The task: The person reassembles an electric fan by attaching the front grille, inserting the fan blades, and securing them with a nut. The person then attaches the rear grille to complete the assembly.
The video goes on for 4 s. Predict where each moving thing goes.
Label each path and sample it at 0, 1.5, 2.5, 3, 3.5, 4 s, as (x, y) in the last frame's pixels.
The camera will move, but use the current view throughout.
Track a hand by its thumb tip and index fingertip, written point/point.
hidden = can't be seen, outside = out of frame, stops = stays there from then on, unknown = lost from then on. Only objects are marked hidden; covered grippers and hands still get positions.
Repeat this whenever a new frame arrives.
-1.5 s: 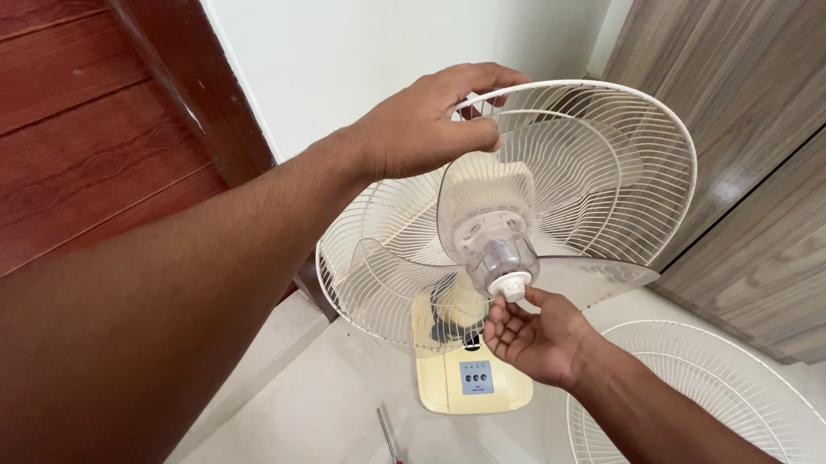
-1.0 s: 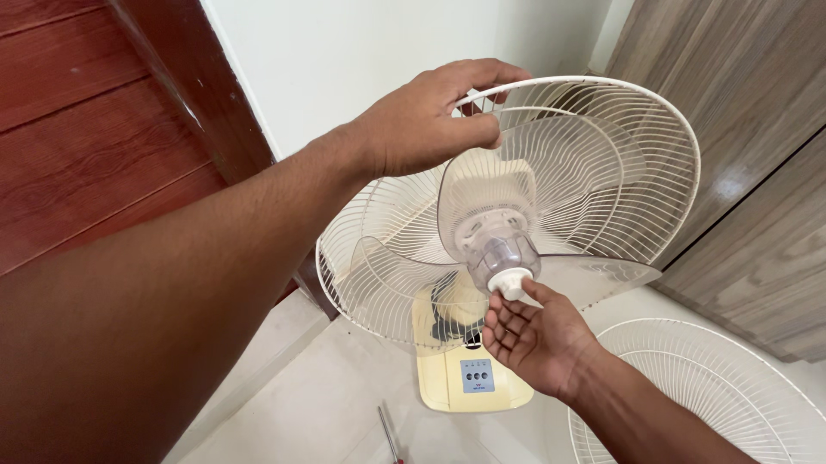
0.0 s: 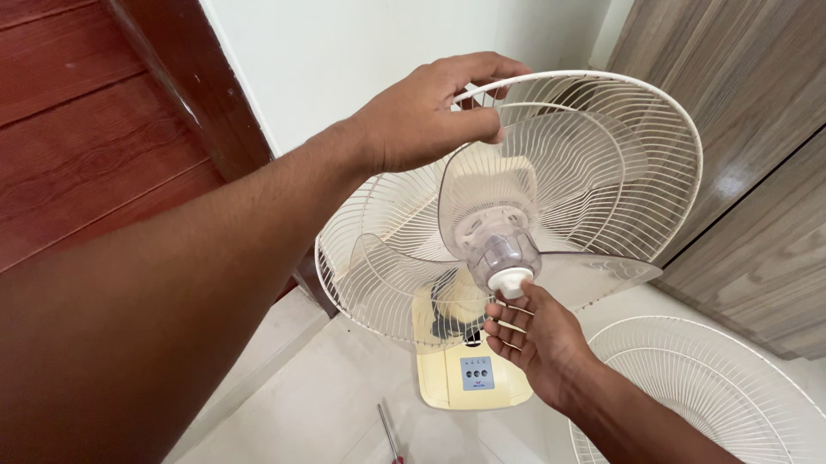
left hand: (491, 134)/(524, 75) (487, 134)/(520, 79) (538, 176)/(525, 78) stops
right hand: (527, 285)/(501, 301) (499, 294)/(515, 303) (508, 288)/(530, 288) (509, 289)/(528, 288) (529, 281)/(523, 288) (517, 285)/(530, 290)

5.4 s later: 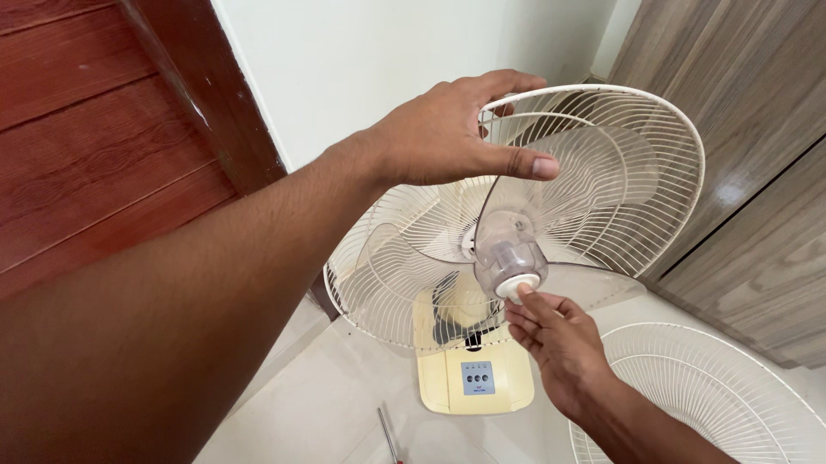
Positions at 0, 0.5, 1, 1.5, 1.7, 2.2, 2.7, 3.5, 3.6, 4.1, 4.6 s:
left hand: (550, 179)/(530, 84) (550, 179)/(530, 84) (549, 181)/(530, 87) (543, 176)/(523, 87) (542, 186)/(554, 81) (473, 175)/(566, 55) (510, 75)/(507, 97) (510, 75)/(499, 105) stops
right hand: (522, 289)/(529, 299) (519, 289)/(529, 301) (514, 287)/(512, 307) (539, 283)/(514, 305) (533, 285)/(508, 304) (531, 284)/(512, 302) (528, 280)/(550, 280) (534, 283)/(550, 287) (527, 283)/(557, 289) (514, 284)/(557, 278) (516, 286)/(549, 279)

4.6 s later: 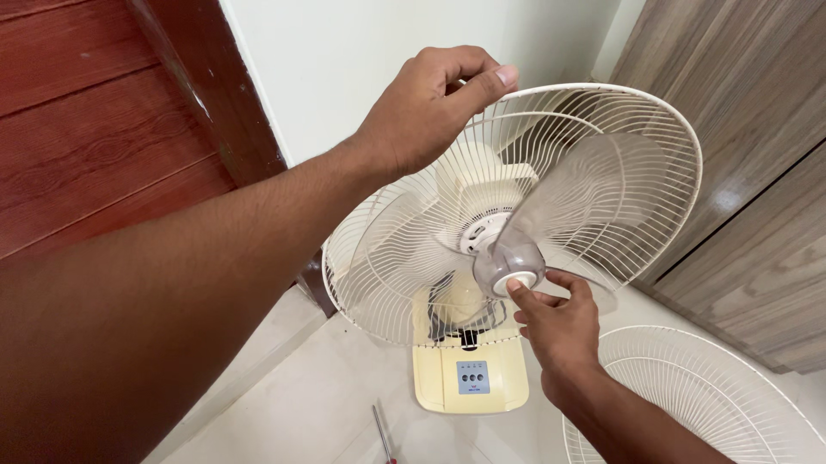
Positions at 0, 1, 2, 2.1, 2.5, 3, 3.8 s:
left hand: (513, 75)/(502, 103) (517, 119)/(506, 102) (537, 149)/(510, 99) (534, 154)/(509, 99) (537, 161)/(509, 99) (537, 151)/(509, 100) (526, 102)/(510, 102)
right hand: (511, 286)/(545, 280) (526, 281)/(530, 293) (531, 286)/(510, 294) (532, 286)/(512, 295) (530, 286)/(503, 297) (529, 286)/(506, 293) (515, 283)/(542, 284)

